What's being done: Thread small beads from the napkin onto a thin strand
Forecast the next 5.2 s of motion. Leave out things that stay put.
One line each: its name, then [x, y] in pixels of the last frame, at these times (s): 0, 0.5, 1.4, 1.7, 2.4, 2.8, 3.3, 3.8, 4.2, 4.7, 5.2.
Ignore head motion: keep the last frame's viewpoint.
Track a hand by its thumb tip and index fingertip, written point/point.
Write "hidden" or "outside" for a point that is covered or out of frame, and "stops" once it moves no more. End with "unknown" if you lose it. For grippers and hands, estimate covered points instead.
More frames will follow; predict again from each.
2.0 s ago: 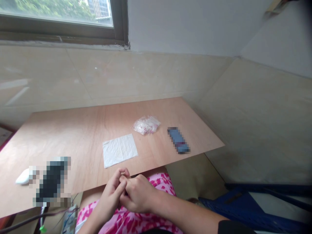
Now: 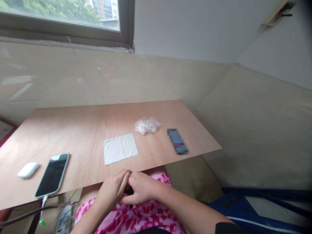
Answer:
small clear plastic bead bag: hidden [141, 128] [122, 160] [122, 163] [122, 172] [124, 169] [128, 164] [121, 170] [122, 173] stops
small clear plastic bead bag: hidden hidden [128, 165] [127, 166] [150, 139] [145, 137] stops
left hand: [128, 175]/[134, 174] [135, 188]/[138, 188] [121, 165]/[125, 164] [120, 163]/[121, 165] [117, 163]/[118, 160] [117, 163]/[121, 161] [122, 167]/[122, 170] [123, 169]/[119, 173] [122, 167]/[123, 173] [123, 171]/[119, 180] [122, 171]/[118, 180]
right hand: [123, 202]/[125, 193] [144, 138]/[142, 135] [128, 160]/[128, 162] [128, 159]/[126, 162] [150, 141]/[154, 134] [127, 164]/[126, 162] [134, 154]/[133, 151] [123, 169]/[124, 168] [121, 174]/[125, 172] [124, 174]/[127, 179] [125, 170]/[126, 172]

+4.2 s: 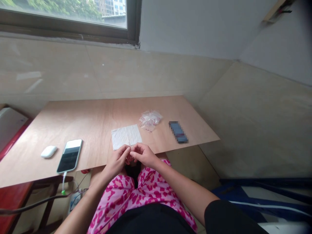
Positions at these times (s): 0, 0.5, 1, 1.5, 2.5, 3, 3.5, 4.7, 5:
small clear plastic bead bag: [131, 153] [130, 154] [132, 153] [133, 154] [132, 157] [133, 158] [134, 156] [120, 136] [123, 133]
left hand: [131, 148]/[131, 154] [132, 153]/[128, 160] [130, 153]/[127, 160] [134, 155]/[132, 155] [138, 164]/[139, 151] [137, 160]/[138, 162] [131, 162]/[135, 155] [123, 138]/[122, 135] [122, 138]/[123, 133]
right hand: [130, 153]/[133, 153] [132, 155]/[135, 159] [133, 152]/[134, 154] [135, 152]/[132, 154] [135, 161]/[133, 161] [135, 165]/[129, 161] [139, 160]/[133, 152] [137, 130]/[133, 127] [131, 132]/[125, 126]

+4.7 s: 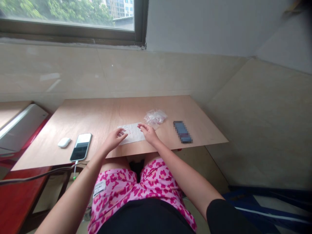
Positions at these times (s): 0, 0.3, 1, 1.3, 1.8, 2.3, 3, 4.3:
small clear plastic bead bag: [125, 132] [128, 130] [118, 125] [113, 127] [123, 129] [130, 128] [131, 126] [118, 123]
left hand: [128, 134]/[127, 131] [127, 134]/[128, 129] [120, 124]/[122, 123] [113, 124]/[118, 123] [125, 133]/[128, 127] [129, 133]/[132, 129] [129, 132]/[132, 128] [118, 124]/[119, 123]
right hand: [141, 127]/[137, 124] [135, 129]/[130, 123] [136, 128]/[134, 122] [142, 124]/[140, 120] [142, 121]/[138, 121] [138, 123]/[134, 123] stops

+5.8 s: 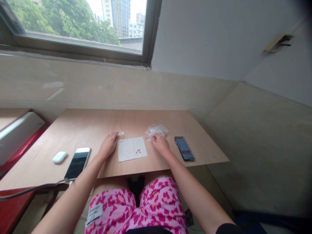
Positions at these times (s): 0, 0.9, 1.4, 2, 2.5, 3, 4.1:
small clear plastic bead bag: [154, 136] [154, 136] [151, 137] [156, 139] [146, 161] [141, 164] [135, 164]
left hand: [116, 138]/[119, 133] [114, 140]/[118, 133] [117, 135]/[116, 128] [138, 170]/[140, 167] [145, 175]/[145, 172] [140, 169]/[135, 173] [127, 162]/[125, 163]
right hand: [154, 140]/[152, 138] [128, 136]/[126, 137] [153, 138]/[153, 136] [157, 142]/[158, 141] [145, 165]/[146, 164] [149, 160]/[146, 156] [144, 167]/[148, 166]

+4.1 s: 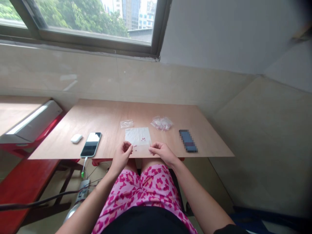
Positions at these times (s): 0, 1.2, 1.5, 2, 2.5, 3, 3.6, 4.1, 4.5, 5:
small clear plastic bead bag: [140, 149] [147, 157] [147, 157] [145, 158] [149, 157] [144, 160] [145, 157] [143, 156] [144, 156] [134, 144]
left hand: [133, 145]/[131, 146] [149, 156]/[147, 158] [148, 154]/[149, 159] [146, 160]/[142, 165] [149, 162]/[148, 150] [151, 164]/[149, 154] [147, 162]/[148, 155] [147, 161]/[146, 155] [145, 158]/[144, 154] [136, 147]/[135, 143]
right hand: [149, 150]/[151, 151] [147, 161]/[147, 162] [147, 158]/[147, 161] [147, 163]/[147, 163] [148, 157]/[150, 156] [149, 158]/[145, 160] [153, 161]/[144, 159] [146, 158]/[145, 158] [147, 154]/[147, 157] [152, 144]/[151, 146]

